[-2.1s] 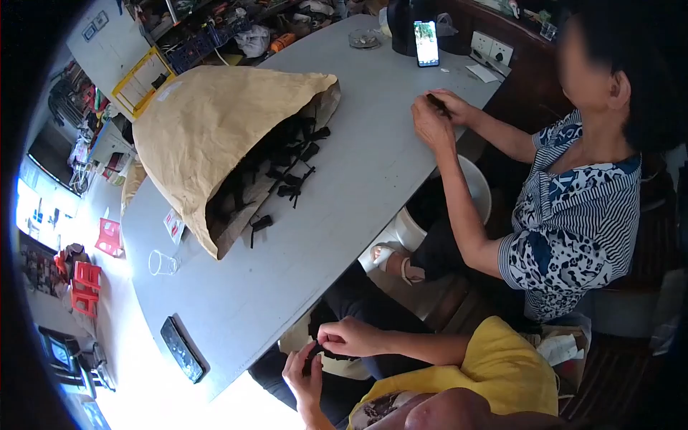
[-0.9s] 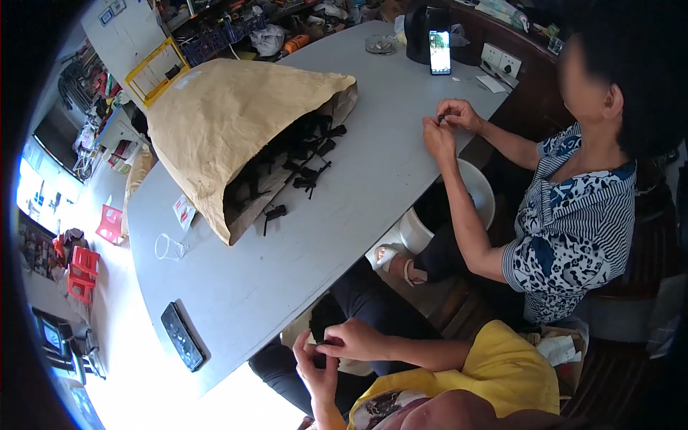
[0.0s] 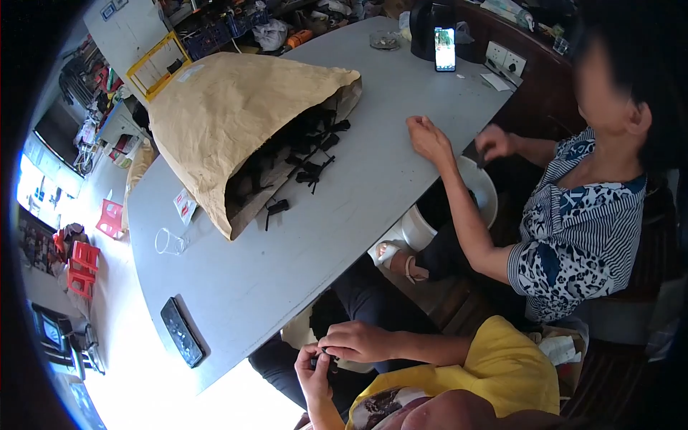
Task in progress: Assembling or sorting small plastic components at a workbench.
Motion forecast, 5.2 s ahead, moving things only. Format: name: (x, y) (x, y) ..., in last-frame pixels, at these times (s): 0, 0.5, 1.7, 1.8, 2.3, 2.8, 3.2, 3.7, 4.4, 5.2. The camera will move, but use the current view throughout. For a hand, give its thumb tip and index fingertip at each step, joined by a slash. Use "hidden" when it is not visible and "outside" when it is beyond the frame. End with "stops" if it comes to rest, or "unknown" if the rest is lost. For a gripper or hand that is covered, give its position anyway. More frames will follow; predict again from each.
black plastic part: (324, 361) (326, 374) (294, 349) (297, 351) (317, 355) (321, 351) (323, 348) (326, 345) (319, 346) hidden
left hand: (328, 353)/(324, 352) (316, 360)/(312, 358) (296, 352)/(288, 342) (304, 352)/(296, 346) (326, 359)/(310, 354) (311, 353)/(307, 349) (317, 350)/(310, 347) (335, 352)/(323, 338) (320, 351)/(313, 342) (312, 349)/(317, 348)
right hand: (329, 353)/(321, 346) (324, 363)/(313, 351) (308, 342)/(302, 337) (309, 351)/(307, 347) (316, 356)/(315, 349) (313, 358)/(313, 351) (319, 343)/(319, 339) (323, 331)/(322, 332) (321, 347)/(327, 337) (317, 272)/(314, 260)

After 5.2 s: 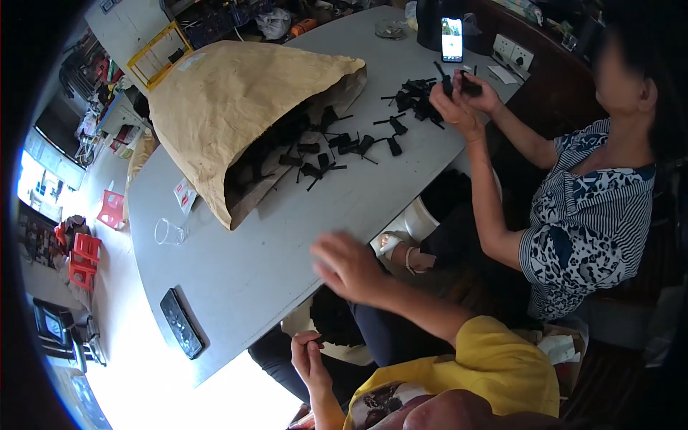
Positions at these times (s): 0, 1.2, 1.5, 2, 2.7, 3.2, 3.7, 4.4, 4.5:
black plastic part: (324, 161) (300, 295) (296, 332) (306, 340) (309, 351) (329, 330) hidden hidden hidden
black plastic part: (312, 171) (287, 212) (289, 218) stops
left hand: (312, 341)/(318, 340) (312, 333)/(312, 330) (300, 337)/(293, 325) (311, 340)/(312, 334) (323, 341)/(293, 332) (329, 342)/(320, 338) (339, 342)/(334, 336) (337, 336)/(334, 332) (333, 338)/(331, 334)
right hand: (319, 262)/(316, 250) (294, 200)/(292, 194) (293, 322)/(293, 312) (307, 333)/(301, 322) (314, 342)/(325, 333) (330, 313)/(327, 316) (343, 324)/(343, 318) (332, 353)/(342, 341) (334, 342)/(340, 332)

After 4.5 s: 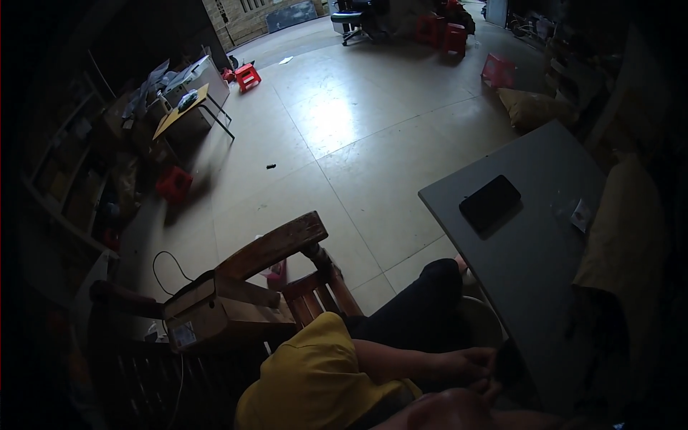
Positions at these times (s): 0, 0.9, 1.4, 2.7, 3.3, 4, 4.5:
black plastic part: hidden (576, 343) (576, 349) (480, 344) (476, 349) (468, 345) (470, 355)
black plastic part: hidden (570, 331) (572, 347) stops
left hand: (488, 373)/(490, 371) (471, 340)/(469, 347) (467, 349)/(468, 348) (470, 355)/(468, 353) (472, 352)/(469, 352) (470, 349)/(475, 340) (463, 345)/(462, 340)
right hand: (484, 373)/(485, 375) (558, 344)/(564, 339) (575, 349)/(576, 345) (486, 351)/(488, 344) (484, 354)/(487, 351) (475, 352)/(479, 356) (483, 359)/(476, 354)

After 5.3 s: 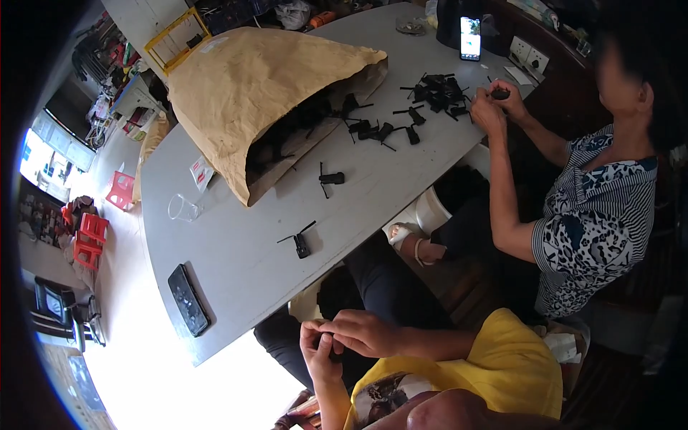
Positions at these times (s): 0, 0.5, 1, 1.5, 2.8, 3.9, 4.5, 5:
black plastic part: (301, 245) (301, 245) (301, 245) (320, 328) (346, 335) (338, 329) (336, 341) hidden
black plastic part: (328, 346) (324, 348) (329, 320) hidden hidden hidden hidden hidden
left hand: (325, 333)/(319, 331) (330, 342)/(321, 342) (330, 323)/(323, 313) (328, 336)/(316, 324) (351, 348)/(339, 332) (350, 335)/(336, 318) (340, 339)/(339, 336) (347, 340)/(351, 341)
right hand: (335, 339)/(319, 329) (337, 347)/(321, 334) (311, 271)/(313, 258) (332, 322)/(329, 316) (346, 319)/(349, 324) (344, 328)/(343, 321) (344, 334)/(347, 332) (340, 194)/(327, 180)

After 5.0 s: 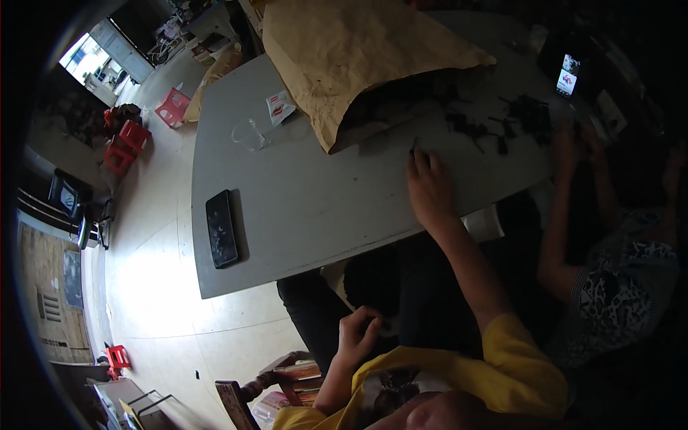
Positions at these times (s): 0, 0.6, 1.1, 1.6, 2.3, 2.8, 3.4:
black plastic part: (419, 157) (365, 291) (367, 304) (365, 305) (381, 302) (364, 312) (361, 313)
left hand: (377, 318)/(378, 320) (380, 302)/(363, 287) (370, 308)/(370, 300) (362, 300)/(360, 293) (362, 305)/(355, 301) (374, 317)/(363, 308) (362, 311)/(353, 309)
right hand: (418, 174)/(411, 156) (371, 285)/(367, 280) (370, 299)/(373, 303) (366, 302)/(377, 296) (382, 287)/(378, 295) (372, 315)/(363, 307) (366, 316)/(360, 300)

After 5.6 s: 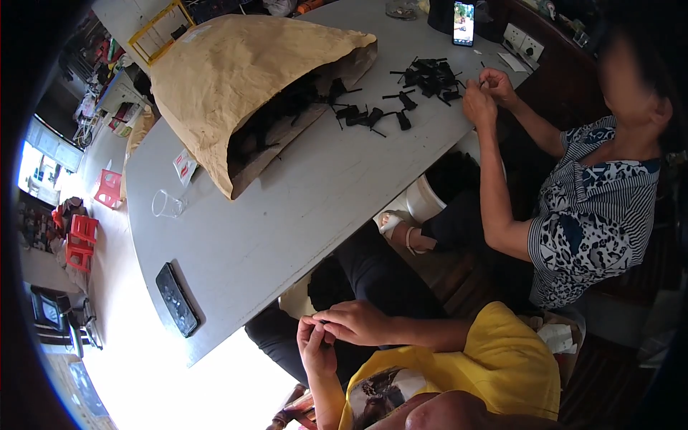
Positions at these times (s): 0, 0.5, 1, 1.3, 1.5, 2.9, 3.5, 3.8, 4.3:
left hand: (319, 324)/(315, 324) (318, 324)/(316, 324) (315, 323)/(315, 321) (322, 317)/(321, 319) (329, 317)/(328, 319) (341, 310)/(346, 303) stops

